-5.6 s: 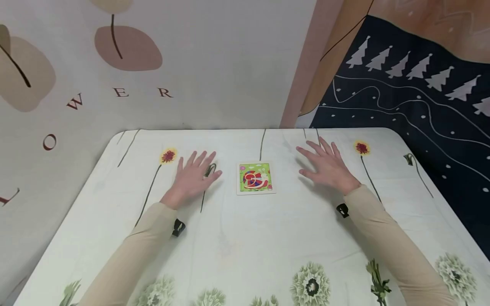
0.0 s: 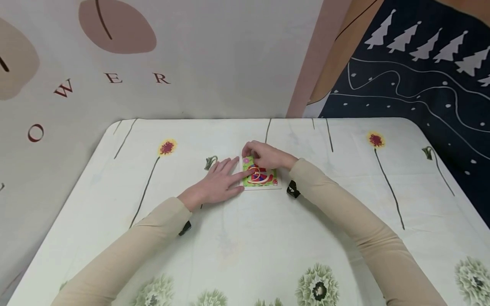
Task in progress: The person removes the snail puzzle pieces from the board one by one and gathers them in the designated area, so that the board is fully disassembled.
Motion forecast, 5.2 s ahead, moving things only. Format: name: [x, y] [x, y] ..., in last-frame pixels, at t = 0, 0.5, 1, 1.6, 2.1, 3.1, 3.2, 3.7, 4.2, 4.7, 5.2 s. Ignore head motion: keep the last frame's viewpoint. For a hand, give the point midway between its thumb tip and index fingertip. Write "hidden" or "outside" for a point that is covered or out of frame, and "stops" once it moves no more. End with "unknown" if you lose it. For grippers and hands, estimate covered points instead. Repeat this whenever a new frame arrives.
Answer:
green puzzle piece with pink flower: [247, 161] [248, 160] [249, 160] [258, 158] [269, 157] [292, 155] [294, 155] [301, 153] stops
right hand: [241, 159] [241, 157] [242, 156] [254, 154] [265, 151] [289, 149] [290, 149] [297, 146] stops

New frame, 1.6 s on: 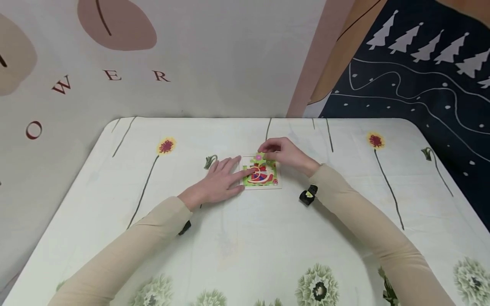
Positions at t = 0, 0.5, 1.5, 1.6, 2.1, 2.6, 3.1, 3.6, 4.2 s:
green puzzle piece with pink flower: [259, 158] [270, 156] [293, 155] [295, 155] [301, 153] stops
right hand: [255, 153] [266, 150] [289, 149] [291, 149] [298, 146] stops

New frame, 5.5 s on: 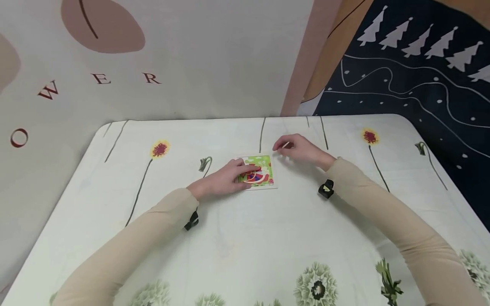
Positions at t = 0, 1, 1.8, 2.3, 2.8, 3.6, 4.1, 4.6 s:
green puzzle edge piece with white marks: [254, 160] [252, 161] [254, 159] [254, 159] [254, 159] [254, 159] [258, 156] [276, 151]
right hand: [270, 150] [244, 161] [247, 159] [248, 154] [248, 154] [246, 154] [250, 150] [270, 145]

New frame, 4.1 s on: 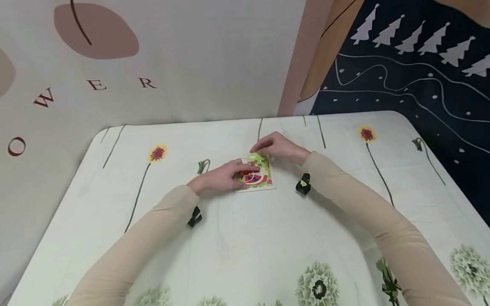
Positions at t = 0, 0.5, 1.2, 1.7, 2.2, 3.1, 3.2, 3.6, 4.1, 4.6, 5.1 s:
green puzzle edge piece with white marks: [256, 157] [273, 152] [296, 149] [306, 148] stops
right hand: [248, 151] [267, 146] [291, 143] [300, 143] [304, 142] [302, 144] [302, 144] [303, 141] [286, 145] [263, 156] [260, 160]

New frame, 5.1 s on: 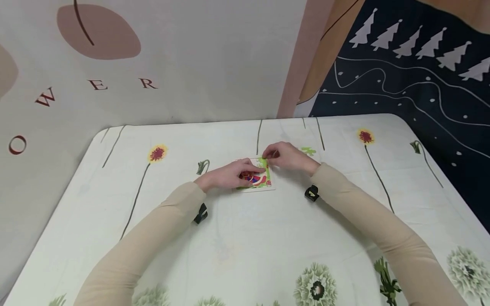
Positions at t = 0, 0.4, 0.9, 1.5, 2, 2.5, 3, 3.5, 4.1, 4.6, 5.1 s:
green puzzle corner piece: [263, 162] [262, 162] [262, 161] [261, 161] [263, 158] [270, 156] [283, 154] [298, 151] [314, 150] [319, 151] [320, 151]
right hand: [259, 161] [259, 159] [258, 160] [258, 157] [260, 152] [268, 151] [282, 148] [296, 145] [312, 143] [318, 144] [317, 146]

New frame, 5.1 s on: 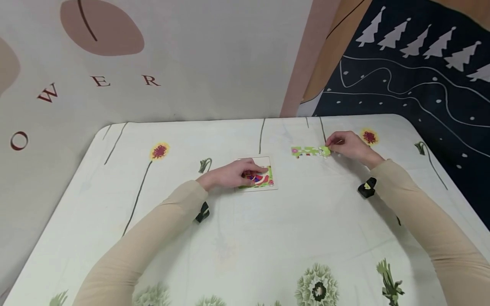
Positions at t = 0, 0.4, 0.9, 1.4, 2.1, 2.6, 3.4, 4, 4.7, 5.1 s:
right hand: [321, 146] [320, 146] [318, 144] [306, 146] [282, 158] [268, 165] [264, 168] [264, 167] [266, 164] [270, 161]

